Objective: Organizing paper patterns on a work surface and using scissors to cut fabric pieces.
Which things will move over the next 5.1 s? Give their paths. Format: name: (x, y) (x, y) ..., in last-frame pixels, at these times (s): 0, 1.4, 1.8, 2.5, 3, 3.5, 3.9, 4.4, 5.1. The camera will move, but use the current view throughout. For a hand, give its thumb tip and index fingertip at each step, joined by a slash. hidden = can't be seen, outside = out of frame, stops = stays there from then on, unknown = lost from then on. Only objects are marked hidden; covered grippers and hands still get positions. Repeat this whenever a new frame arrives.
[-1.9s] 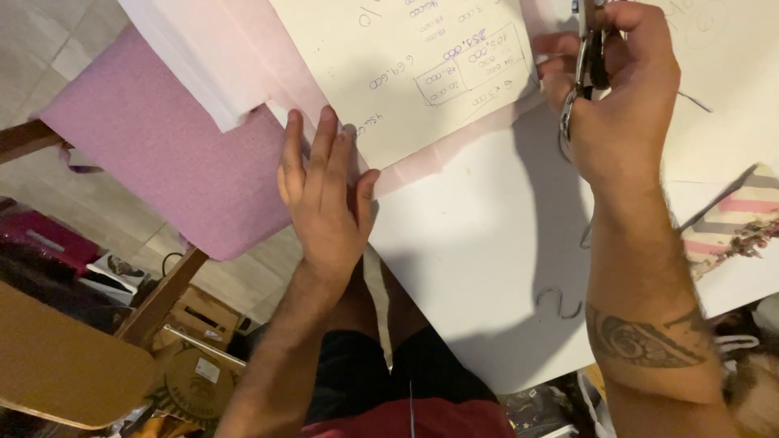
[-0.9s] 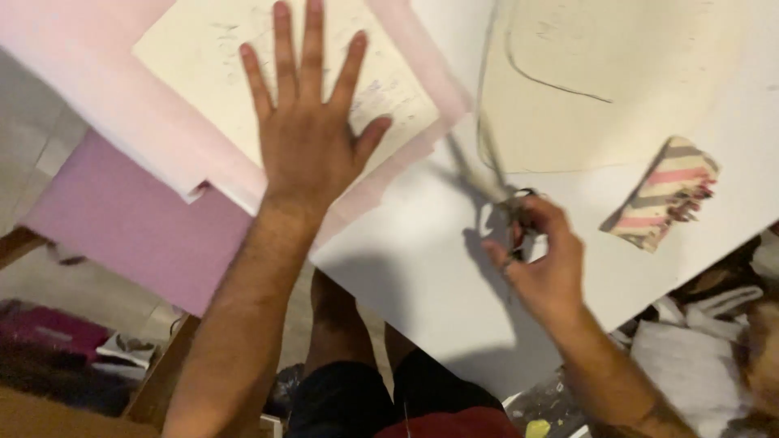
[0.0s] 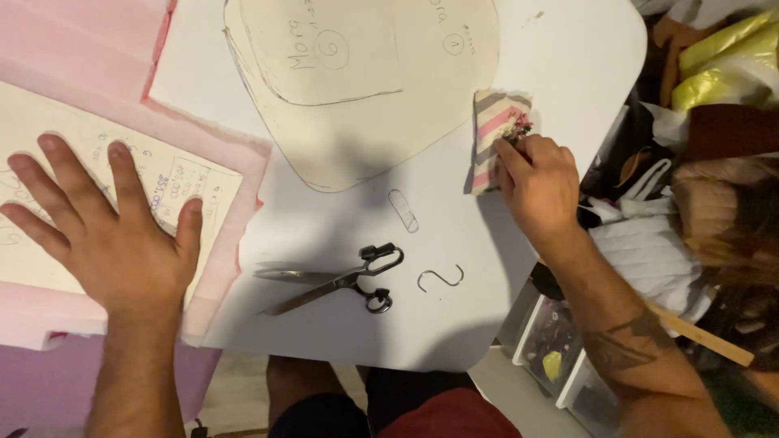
square paper pattern marked Bolsillo Mora: (103, 183) (103, 183) (103, 183) (95, 193) (85, 192) (93, 188) (118, 185) (107, 190) (122, 187)
large pink fabric sheet: (67, 55) (67, 55) (67, 55) (53, 128) (32, 129) (44, 142) (56, 141) (62, 145) (48, 145)
left hand: (198, 202)/(112, 141) outside (49, 357)/(29, 365) outside outside outside (17, 220)/(41, 213) outside/(22, 196) outside/(11, 200)
right hand: (506, 156)/(499, 142) (76, 161)/(90, 158) outside outside outside outside outside outside outside

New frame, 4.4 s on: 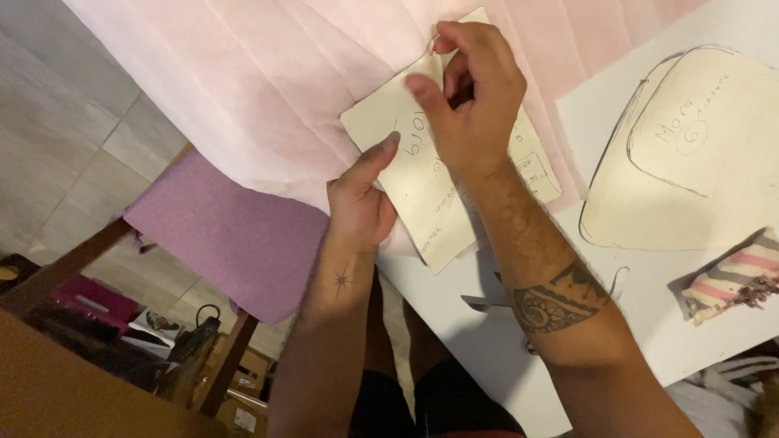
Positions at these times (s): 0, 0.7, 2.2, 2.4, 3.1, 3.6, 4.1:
large pink fabric sheet: (304, 49) (301, 44) (332, 60) (317, 57) (295, 122) (293, 124) (290, 118)
red-headed pin: (433, 43) hidden (444, 60) (444, 60) hidden hidden hidden
orange-headed pin: hidden hidden hidden (652, 294) (524, 223) (519, 219) (580, 239)
left hand: (392, 141)/(396, 123) (390, 136)/(393, 124) (466, 237)/(423, 208) (462, 234)/(420, 208) (460, 230)/(424, 209) (456, 231)/(423, 210) (457, 241)/(414, 217)
right hand: (414, 77)/(432, 36) (390, 87)/(432, 17) (768, 298)/outside (639, 290)/(650, 288) (521, 219)/(530, 227) (519, 216)/(520, 223) (596, 235)/(599, 241)

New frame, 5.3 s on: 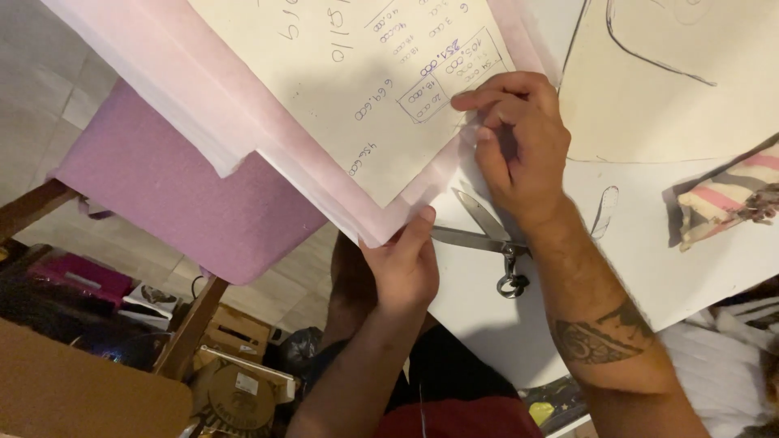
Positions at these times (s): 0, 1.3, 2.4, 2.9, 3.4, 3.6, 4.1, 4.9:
metal scissors with black handles: (500, 245) (500, 245) (500, 245) (500, 245) (500, 245) (500, 245) (500, 245) (518, 254)
square paper pattern marked Bolsillo Mora: (355, 51) (352, 44) (352, 44) (351, 41) (350, 36) (369, 41) stops
large pink fabric sheet: (195, 55) (190, 47) (189, 43) (176, 31) (162, 16) outside stops
orange-headed pin: (475, 125) (469, 119) (467, 118) (464, 117) (462, 112) (449, 124) stops
wooden chair with purple seat: (177, 195) (177, 195) (177, 195) (177, 195) (177, 195) (177, 195) (203, 209) (223, 241)
left hand: (428, 206)/(395, 173) (422, 161)/(384, 140) (415, 155)/(412, 172) (415, 151)/(411, 161) (412, 153)/(405, 152) (362, 244)/(353, 232) (212, 387)/(182, 350) (231, 316)/(229, 276)
right hand: (486, 120)/(486, 137) (481, 115)/(473, 124) (440, 149)/(471, 117) (448, 136)/(468, 123) (442, 134)/(469, 117) (450, 159)/(478, 112) (551, 290)/(554, 267) (549, 274)/(560, 254)

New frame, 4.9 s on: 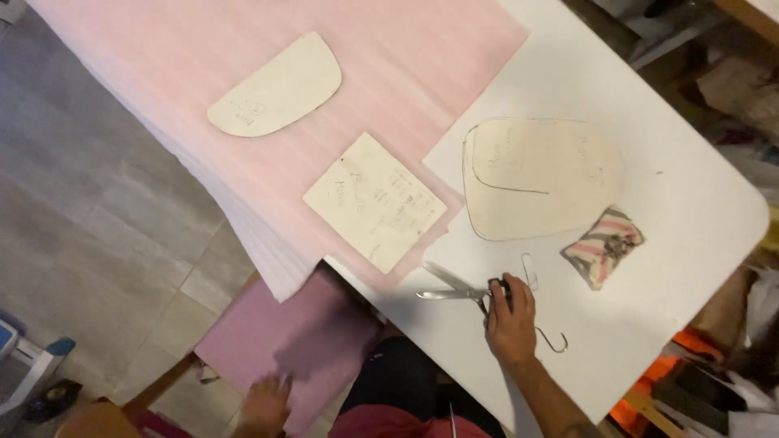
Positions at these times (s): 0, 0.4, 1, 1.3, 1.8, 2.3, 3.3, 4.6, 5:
metal scissors with black handles: (477, 293) (473, 285) (479, 286) (473, 309) (468, 314) (472, 305) (341, 367) (349, 317) (348, 317)
large pink fabric sheet: (274, 134) (274, 134) (274, 134) (274, 134) (274, 134) (274, 134) (274, 134) (288, 149) (290, 151)
wooden chair with purple seat: (286, 347) (260, 320) (327, 306) (352, 301) (361, 294) (350, 295) hidden hidden hidden
left hand: (290, 408)/(290, 371) (289, 275)/(286, 278) (260, 237)/(270, 236) (223, 288)/(232, 267) (229, 286)/(246, 256) (243, 274)/(251, 253) (358, 280)/(357, 279) (361, 279)/(363, 280) (360, 281)/(362, 282)
right hand: (498, 301)/(494, 283) (490, 285)/(489, 275) (492, 299)/(495, 279) (486, 331)/(495, 309) (474, 347)/(487, 322) (464, 344)/(487, 307) (309, 379)/(331, 361) (324, 319)/(333, 317) (321, 321)/(330, 317)

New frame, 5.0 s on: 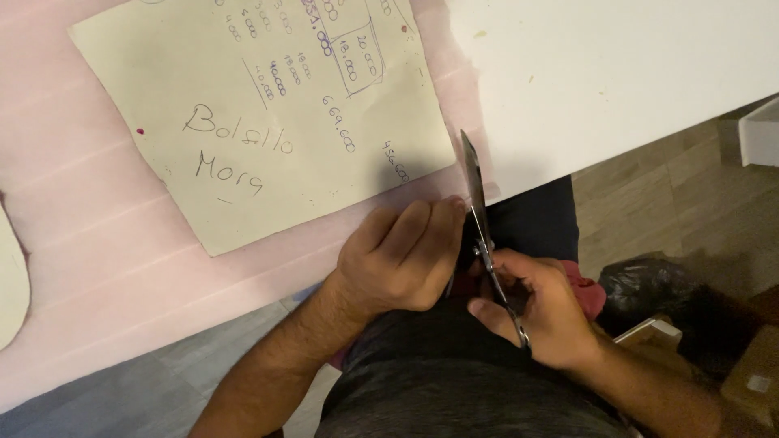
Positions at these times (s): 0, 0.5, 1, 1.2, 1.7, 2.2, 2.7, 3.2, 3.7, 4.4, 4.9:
metal scissors with black handles: (484, 247) (483, 251) (481, 252) (480, 241) (475, 213) (476, 215) (467, 173) (470, 183) (457, 116) (446, 97) (448, 101)
left hand: (454, 217)/(457, 210) (458, 208)/(456, 209) (424, 192)/(434, 188) (430, 196)/(437, 185) (428, 206)/(435, 184) (424, 203)/(433, 184) (421, 207)/(430, 190) (424, 212)/(428, 193) (423, 210)/(428, 197) (418, 217)/(428, 193) (417, 216)/(428, 194)
right hand: (471, 302)/(474, 286) (470, 299)/(475, 284) (466, 299)/(472, 293) (467, 293)/(473, 287) (459, 261)/(471, 265) (459, 264)/(465, 259) (450, 233)/(455, 220) (440, 234)/(460, 235) (444, 177)/(467, 194) (421, 163)/(454, 176) (427, 163)/(451, 177)

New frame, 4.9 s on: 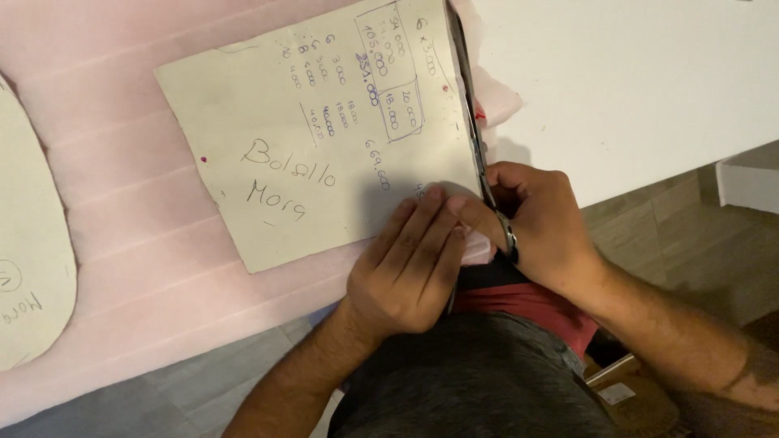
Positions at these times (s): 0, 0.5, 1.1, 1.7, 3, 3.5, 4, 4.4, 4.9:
metal scissors with black handles: (478, 146) (470, 103) (466, 95) (472, 61) (629, 209) (625, 192) (639, 175) (598, 177) (542, 180)
large pink fabric sheet: (146, 231) (146, 231) (146, 231) (146, 231) (158, 246) (147, 239) (159, 247) stops
left hand: (453, 253)/(461, 232) (460, 243)/(458, 235) (456, 245)/(456, 237) (456, 244)/(458, 235) (440, 238)/(473, 244) (443, 244)/(439, 286) (438, 238)/(479, 247) (450, 245)/(483, 261) (461, 239)/(495, 277)
right hand: (456, 200)/(476, 213) (442, 153)/(506, 172) (441, 144)/(505, 167) (440, 110)/(496, 145) (652, 261)/(619, 213) (651, 238)/(623, 215) (685, 211)/(652, 194) (642, 216)/(628, 200) (588, 221)/(587, 198)

